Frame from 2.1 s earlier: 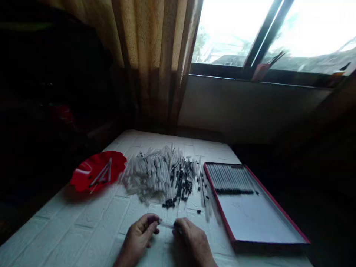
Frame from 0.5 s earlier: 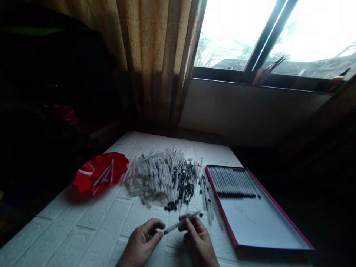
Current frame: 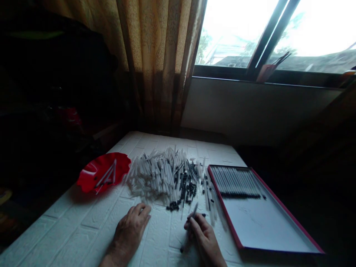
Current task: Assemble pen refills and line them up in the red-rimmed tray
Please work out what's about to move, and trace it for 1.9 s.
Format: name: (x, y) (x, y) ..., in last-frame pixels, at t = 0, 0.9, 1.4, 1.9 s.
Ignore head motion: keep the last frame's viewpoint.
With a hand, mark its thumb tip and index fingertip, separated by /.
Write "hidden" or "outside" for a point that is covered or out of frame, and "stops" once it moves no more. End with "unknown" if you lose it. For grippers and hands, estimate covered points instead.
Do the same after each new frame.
clear pen with black ends: (190, 223) (191, 226) (175, 238) (177, 243)
clear pen cap: hidden (139, 212) (151, 233) (164, 240)
left hand: (143, 216)/(151, 209) (137, 214)/(141, 207) (155, 232)/(160, 228) (161, 243)/(166, 240)
right hand: (190, 217)/(187, 222) (190, 220)/(183, 218) (177, 242)/(172, 242) (178, 247)/(176, 251)

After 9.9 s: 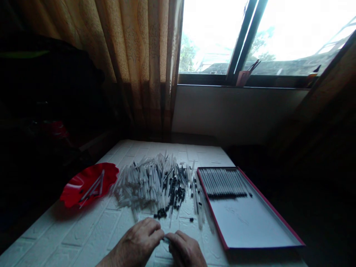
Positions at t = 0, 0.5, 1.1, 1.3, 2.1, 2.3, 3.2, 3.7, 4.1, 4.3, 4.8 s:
translucent pen barrel: (174, 243) (191, 242) (202, 234) (192, 238) (181, 244) (180, 244) (178, 247) (177, 248) (175, 247) stops
small black pen tip: hidden hidden (184, 220) (172, 229) (162, 236) (160, 238) (165, 242) (164, 244) (161, 243) stops
left hand: (153, 238)/(165, 238) (180, 224)/(186, 211) (183, 221)/(185, 222) (173, 227)/(172, 226) (163, 236)/(161, 236) (159, 235)/(160, 233) (166, 242)/(164, 243) (162, 245)/(164, 247) (159, 245)/(162, 247) (157, 244)/(160, 246) (157, 244)/(159, 244)
right hand: (169, 244)/(163, 240) (188, 240)/(181, 238) (200, 233)/(192, 227) (190, 239)/(185, 230) (180, 247)/(174, 239) (178, 247)/(173, 241) (175, 248)/(170, 244) stops

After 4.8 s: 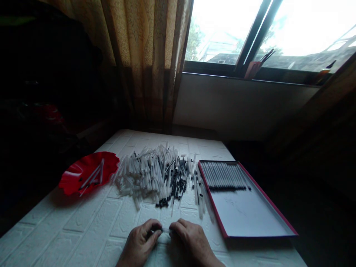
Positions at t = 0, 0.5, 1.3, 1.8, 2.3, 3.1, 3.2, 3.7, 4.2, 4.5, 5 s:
translucent pen barrel: (176, 233) (175, 233) (175, 231) (174, 232) (175, 232) (175, 230) (175, 230) (176, 230) (174, 231) (172, 231) (173, 225)
small black pen tip: (162, 230) (161, 230) (161, 229) (161, 229) (160, 230) (161, 229) (161, 229) (160, 229) (158, 228) (158, 224) (155, 225)
left hand: (159, 231)/(161, 232) (159, 231)/(161, 232) (158, 231)/(161, 232) (158, 231)/(161, 233) (158, 230)/(161, 232) (158, 230)/(160, 231) (158, 230)/(160, 231) (160, 229)/(159, 230) (159, 227)/(158, 228) (158, 224)/(158, 221) (158, 224)/(157, 223)
right hand: (175, 233)/(171, 233) (176, 233)/(172, 233) (176, 233)/(172, 231) (176, 233)/(171, 230) (177, 232)/(173, 233) (178, 233)/(175, 230) (178, 232)/(175, 232) (180, 233)/(178, 232) (178, 231)/(176, 235) (176, 235)/(171, 233) (180, 230)/(177, 221)

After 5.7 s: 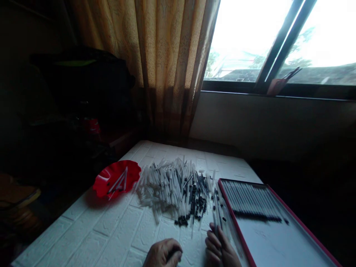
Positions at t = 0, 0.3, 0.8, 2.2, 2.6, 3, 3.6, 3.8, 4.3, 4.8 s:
translucent pen barrel: (216, 228) (219, 226) (215, 229) (198, 239) (190, 242) (185, 242) (186, 243) (188, 244) (188, 247) (188, 247)
clear pen cap: hidden hidden hidden (169, 220) (168, 221) (171, 224) (174, 228) (176, 230) (176, 234) (178, 238)
left hand: (177, 256)/(182, 260) (166, 235)/(171, 236) (152, 202)/(156, 197) (169, 217)/(170, 215) (169, 217)/(170, 215) (171, 220)/(173, 220) (174, 224)/(175, 224) (176, 227)/(178, 227) (180, 231)/(177, 233) (181, 238)/(179, 239)
right hand: (218, 227)/(210, 228) (221, 225)/(212, 228) (218, 224)/(209, 227) (199, 237)/(192, 234) (192, 238)/(185, 240) (186, 240)/(179, 247) (183, 240)/(180, 248) (184, 245)/(182, 247) (185, 249)/(182, 258) (187, 249)/(184, 260)

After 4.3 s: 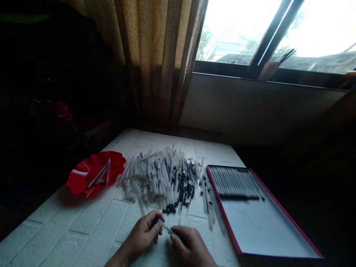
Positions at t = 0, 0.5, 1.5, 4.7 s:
translucent pen barrel: (175, 235) (175, 235) (175, 233) (221, 181)
left hand: (167, 223)/(164, 223) (168, 228)/(166, 228) (169, 221)/(167, 222) (162, 218)/(164, 219)
right hand: (172, 237)/(169, 246) (174, 237)/(171, 246) (173, 233)/(170, 238) (220, 175)/(216, 173)

